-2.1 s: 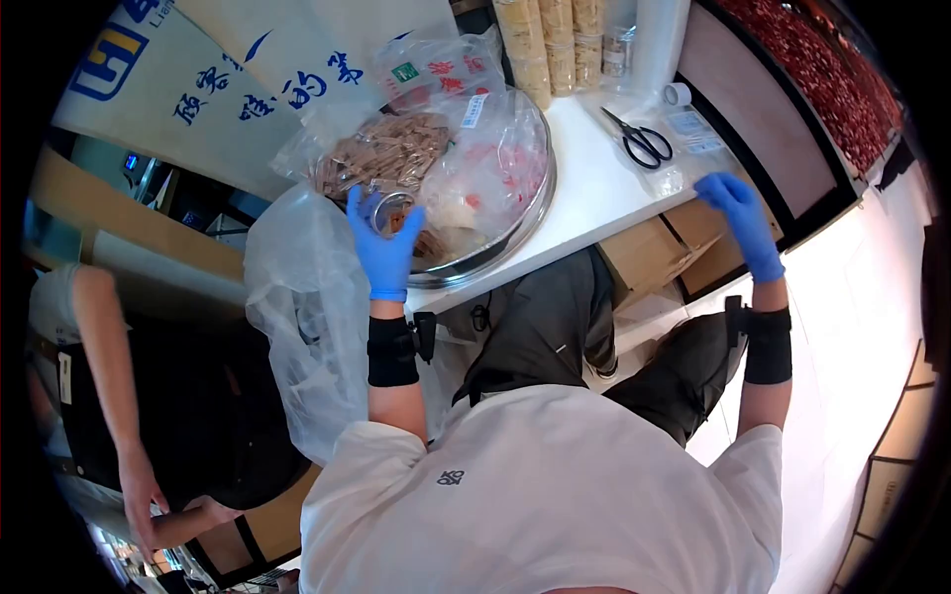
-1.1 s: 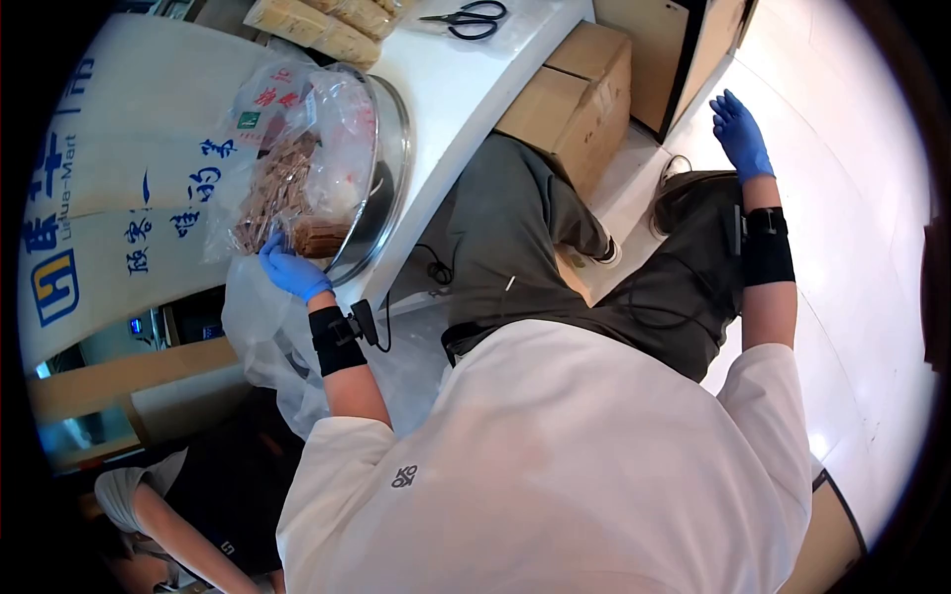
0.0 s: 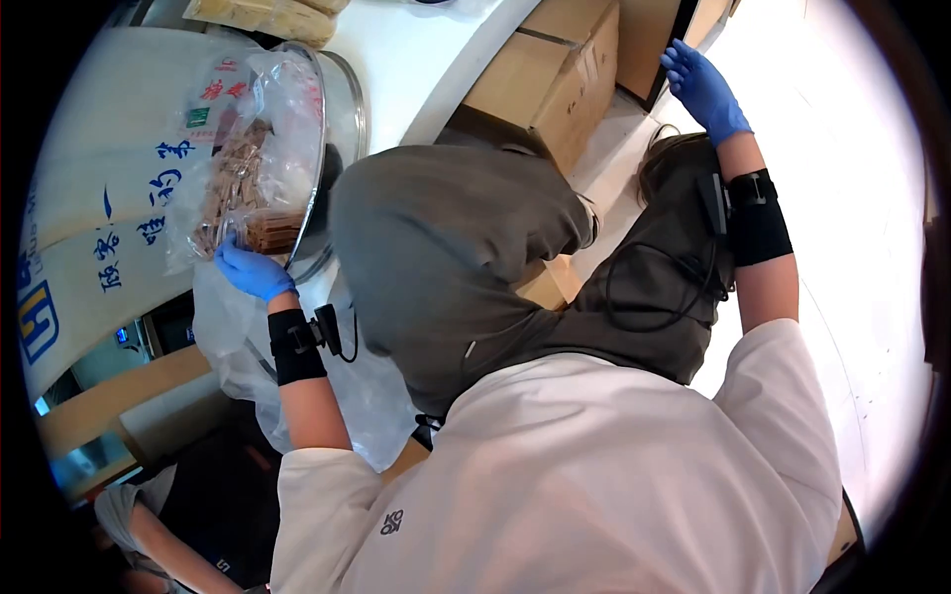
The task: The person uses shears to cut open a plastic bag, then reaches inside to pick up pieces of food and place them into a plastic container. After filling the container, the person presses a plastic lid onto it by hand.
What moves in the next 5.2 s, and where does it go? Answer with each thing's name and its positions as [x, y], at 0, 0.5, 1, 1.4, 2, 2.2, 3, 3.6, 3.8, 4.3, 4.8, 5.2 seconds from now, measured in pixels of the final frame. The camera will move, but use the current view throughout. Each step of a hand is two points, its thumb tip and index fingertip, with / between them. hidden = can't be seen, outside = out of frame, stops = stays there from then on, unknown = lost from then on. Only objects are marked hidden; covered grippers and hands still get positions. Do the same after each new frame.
black-handled shears: outside outside outside outside outside outside outside outside outside [157, 103] [196, 110] [233, 78]
clear bag of brown snack sticks: [233, 181] [233, 181] [233, 181] [233, 181] [233, 181] [233, 181] [233, 181] [233, 181] [238, 188] [232, 197] [239, 189] [200, 183]
clear plastic jar with snack sticks: [263, 232] [263, 233] [263, 234] [256, 235] [244, 242] stops
left hand: [226, 242]/[232, 228] [222, 244]/[230, 230] [223, 242]/[232, 231] [227, 248]/[230, 238] [218, 247]/[212, 237] [179, 281]/[176, 270] unknown
right hand: [678, 36]/[669, 45] [644, 34]/[637, 43] [615, 17]/[611, 28] [592, 7]/[590, 19] [358, 13]/outside [407, 15]/outside [419, 14]/[411, 12] outside outside [100, 127]/[125, 113] [152, 131]/[180, 103] [186, 86]/[219, 64]

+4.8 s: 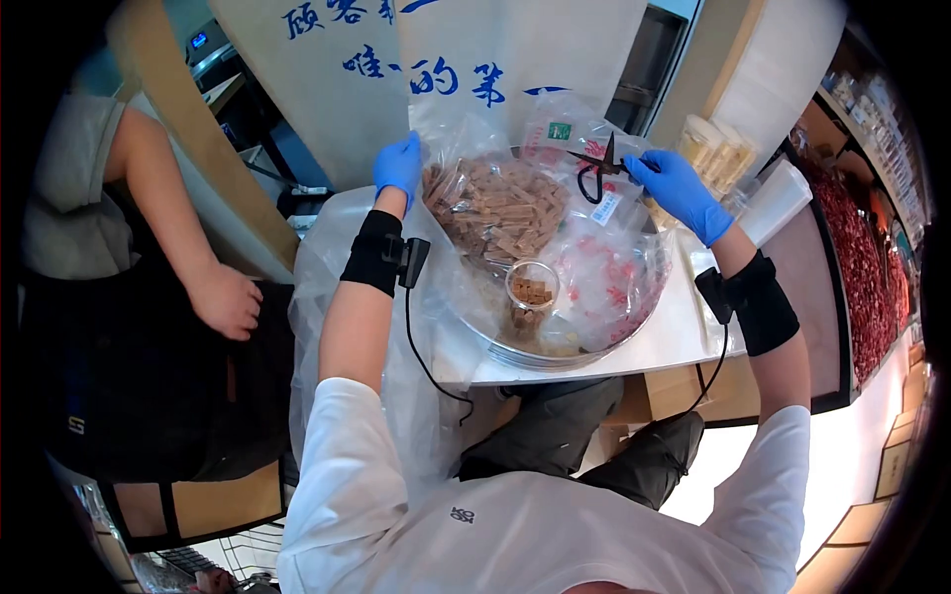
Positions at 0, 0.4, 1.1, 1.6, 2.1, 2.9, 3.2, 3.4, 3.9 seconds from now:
black-handled shears: [606, 168] [647, 213] [677, 240] [667, 235] [659, 234] [654, 285] [691, 247] [680, 245] [672, 236]
clear bag of brown snack sticks: [495, 203] [545, 201] [578, 217] [579, 221] stops
left hand: [414, 130]/[412, 150] [551, 86]/[546, 112] [650, 145]/[630, 159] [659, 165]/[633, 159] [668, 184]/[656, 178] [651, 169]/[637, 166] [647, 171]/[641, 166] [655, 170]/[647, 168] [663, 168]/[650, 171]
right hand: [625, 156]/[635, 171] [677, 211]/[678, 223] [708, 277]/[714, 264] [693, 274]/[703, 270] [684, 277]/[695, 272] [692, 334]/[706, 324] [724, 293]/[733, 283] [707, 286]/[717, 276] [698, 281]/[710, 271]

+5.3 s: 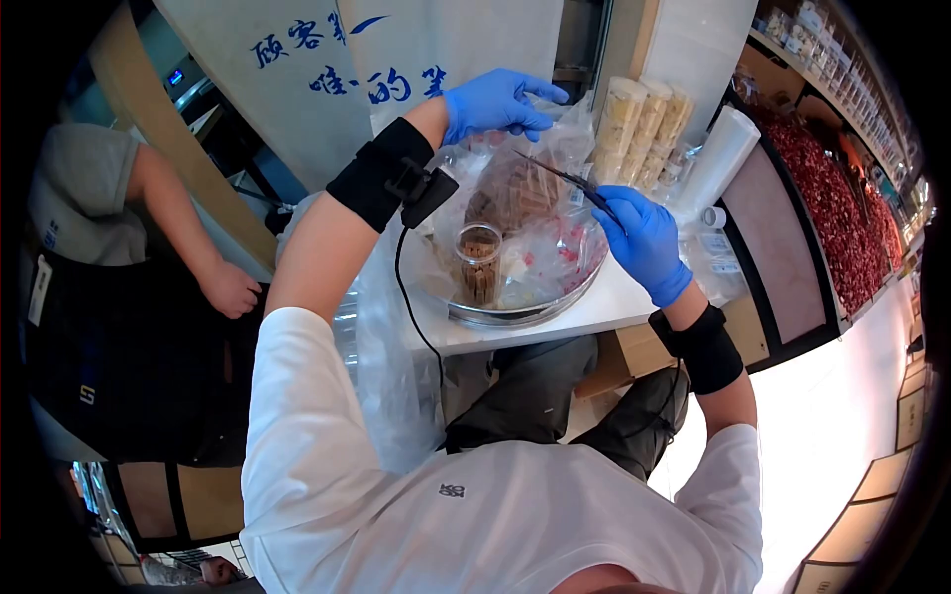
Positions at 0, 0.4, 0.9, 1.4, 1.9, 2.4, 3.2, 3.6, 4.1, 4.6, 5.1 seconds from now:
black-handled shears: [572, 180] [569, 217] [582, 201] [564, 201] [601, 240] [649, 299] [647, 298] [649, 298] [636, 288] [637, 287] [644, 289]
clear bag of brown snack sticks: [513, 190] [518, 188] [525, 187] [535, 202] [547, 221] [578, 245] [586, 234] [580, 237] [589, 234] stops
left hand: [551, 122]/[562, 97] [549, 117]/[563, 101] [541, 116]/[553, 99] [545, 149]/[501, 150] [586, 169]/[550, 175] [641, 239]/[588, 241] [632, 256]/[614, 252] [626, 238]/[613, 234] [630, 234]/[618, 230] [622, 247]/[601, 239] [619, 232]/[601, 230]
right hand: [595, 210]/[604, 197] [593, 237]/[601, 222] [631, 187]/[614, 213] [608, 191]/[591, 212] [642, 231]/[623, 248] [687, 281]/[676, 306] [686, 288]/[672, 309] [687, 290]/[672, 310] [678, 277]/[659, 293] [679, 275]/[661, 291] [686, 280]/[669, 294]

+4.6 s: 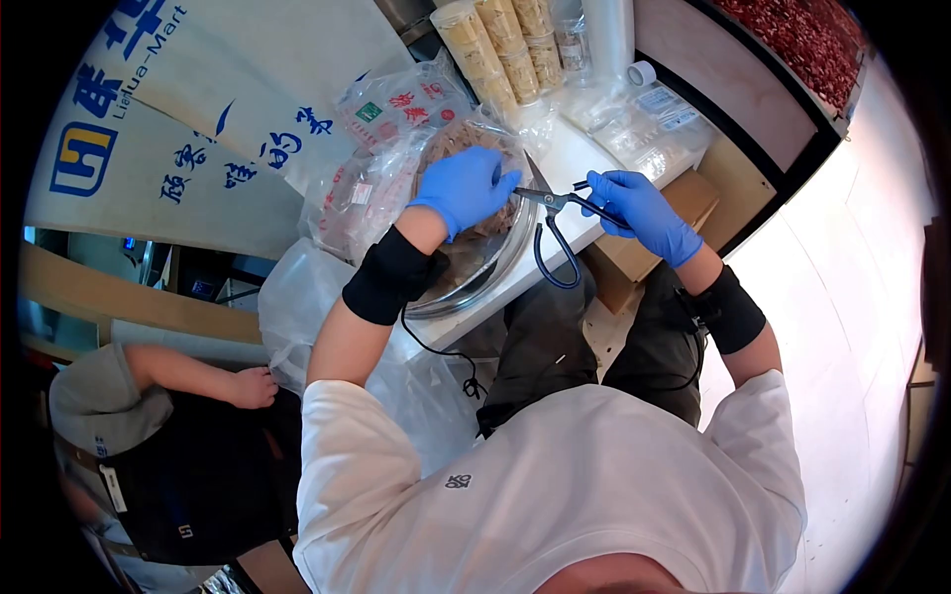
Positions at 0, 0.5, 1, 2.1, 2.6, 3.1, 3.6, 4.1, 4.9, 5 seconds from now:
black-handled shears: [553, 205] [568, 202] [560, 200] [519, 203] [540, 208] [542, 210] [535, 207] [527, 214] [514, 214] [503, 212]
clear bag of brown snack sticks: [470, 178] [472, 180] [471, 182] [457, 174] [447, 183] stops
left hand: [514, 174]/[494, 176] [499, 162]/[487, 168] [496, 164]/[482, 165] [501, 199]/[483, 192] [530, 205]/[511, 187] [514, 202]/[510, 191] [503, 198]/[500, 190] [510, 201]/[506, 193] [516, 208]/[511, 202] [515, 207]/[511, 201]
right hand: [591, 167]/[587, 193] [604, 167]/[598, 191] [592, 170]/[594, 196] [580, 172]/[577, 198] [613, 171]/[618, 197] [610, 174]/[622, 199] [603, 169]/[615, 196] [595, 174]/[609, 200] [584, 175]/[592, 199] [577, 173]/[583, 198]

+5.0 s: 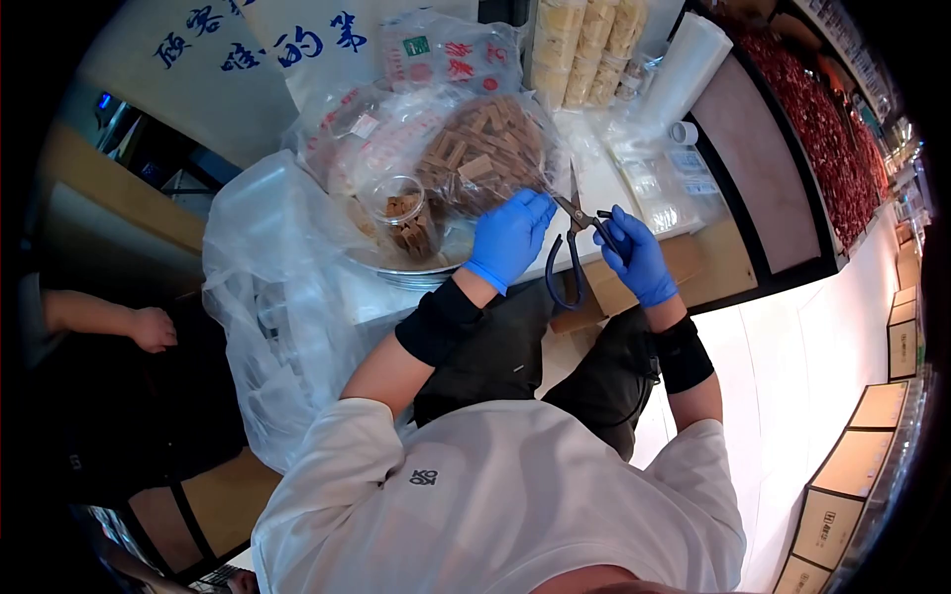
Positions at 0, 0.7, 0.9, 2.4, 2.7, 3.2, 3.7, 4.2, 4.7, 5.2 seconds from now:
black-handled shears: [578, 220] [578, 205] [765, 176] [633, 194] stops
left hand: [549, 210]/[546, 201] [548, 209]/[547, 197] [550, 204]/[550, 197] [550, 193]/[534, 197] [549, 199]/[530, 206] [528, 195]/[519, 187] [530, 207]/[532, 182] [545, 212]/[541, 192] [538, 194]/[533, 186] [550, 205]/[543, 193]
right hand: [620, 203]/[615, 228] [634, 189]/[629, 211] [768, 160]/[762, 183] [570, 157]/[573, 152] [600, 126]/[604, 129] [644, 116]/[644, 112] [579, 197]/[581, 163] [575, 181]/[573, 174] [585, 174]/[583, 166] [555, 184]/[566, 189]

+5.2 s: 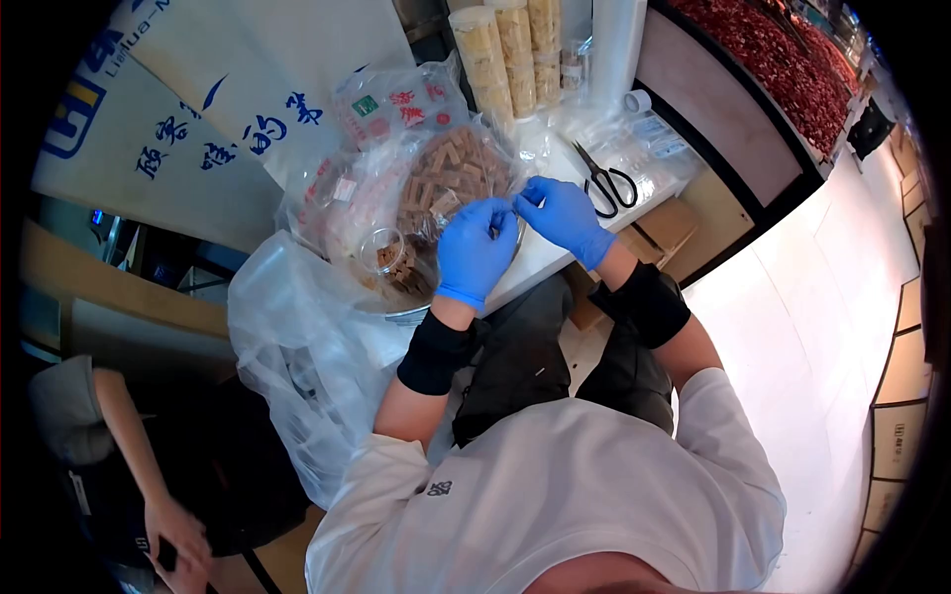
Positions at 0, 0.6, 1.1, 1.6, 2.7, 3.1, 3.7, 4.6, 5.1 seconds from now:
clear bag of brown snack sticks: [453, 178] [455, 178] [454, 174] [456, 176] [455, 180] [451, 182] [460, 189] [419, 191] [400, 175]
left hand: [512, 215]/[504, 206] [528, 182]/[515, 181] [515, 175]/[507, 179] [512, 190]/[500, 186] [529, 177]/[518, 175] [515, 168]/[498, 172] [488, 151]/[473, 162] [485, 206]/[472, 215] [479, 209]/[444, 193]
right hand: [515, 195]/[529, 195] [522, 199]/[527, 195] [520, 187]/[530, 193] [514, 184]/[524, 186] [534, 179]/[548, 186] [531, 182]/[542, 192] [512, 186]/[505, 177] [412, 148]/[415, 102] [422, 168]/[432, 111]

